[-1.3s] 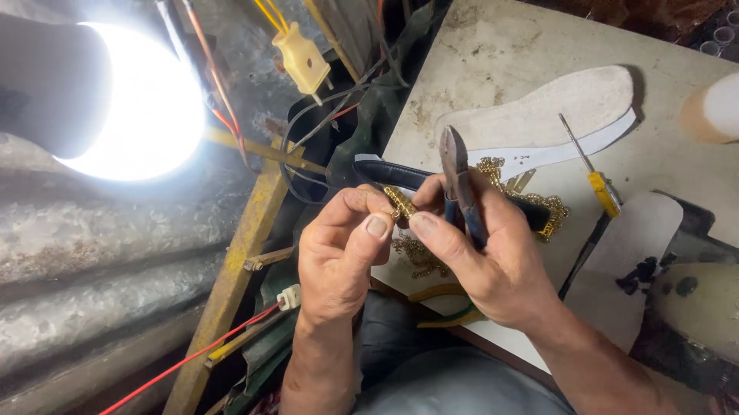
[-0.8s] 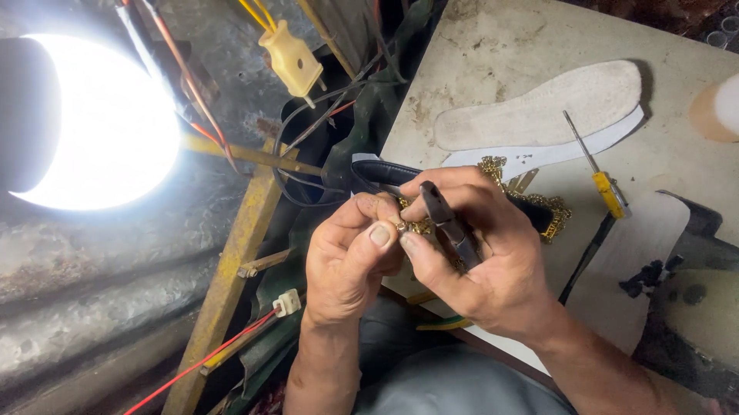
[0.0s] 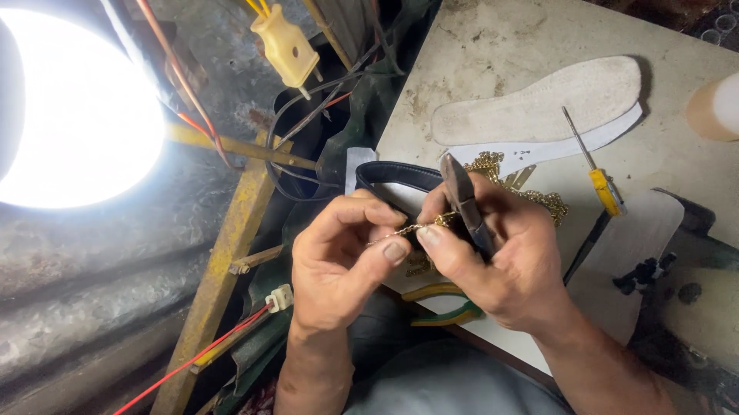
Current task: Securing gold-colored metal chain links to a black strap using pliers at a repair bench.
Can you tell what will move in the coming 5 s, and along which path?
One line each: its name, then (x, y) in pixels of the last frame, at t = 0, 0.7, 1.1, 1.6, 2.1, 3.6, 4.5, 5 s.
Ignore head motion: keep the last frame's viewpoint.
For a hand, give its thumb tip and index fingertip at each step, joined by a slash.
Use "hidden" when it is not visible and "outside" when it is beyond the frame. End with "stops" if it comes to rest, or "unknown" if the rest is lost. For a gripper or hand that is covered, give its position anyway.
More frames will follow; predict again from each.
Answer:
dark-handled cutting pliers: (466, 205) (464, 186) (484, 188) (487, 191) (487, 192) (491, 189) (451, 233) (448, 239)
gold metal chain: (416, 227) (425, 231) (417, 229) (418, 231) (413, 229) (409, 236) (403, 231) (409, 242)
left hand: (401, 243)/(391, 223) (386, 225)/(387, 221) (383, 226)/(384, 222) (384, 229)/(384, 223) (382, 228)/(383, 222) (400, 240)/(397, 236) stops
right hand: (427, 230)/(430, 229) (442, 223)/(419, 223) (440, 223)/(426, 213) (442, 225)/(425, 219) (440, 229)/(429, 221) (434, 240)/(439, 220) (415, 241)/(420, 238) (419, 245)/(421, 239)

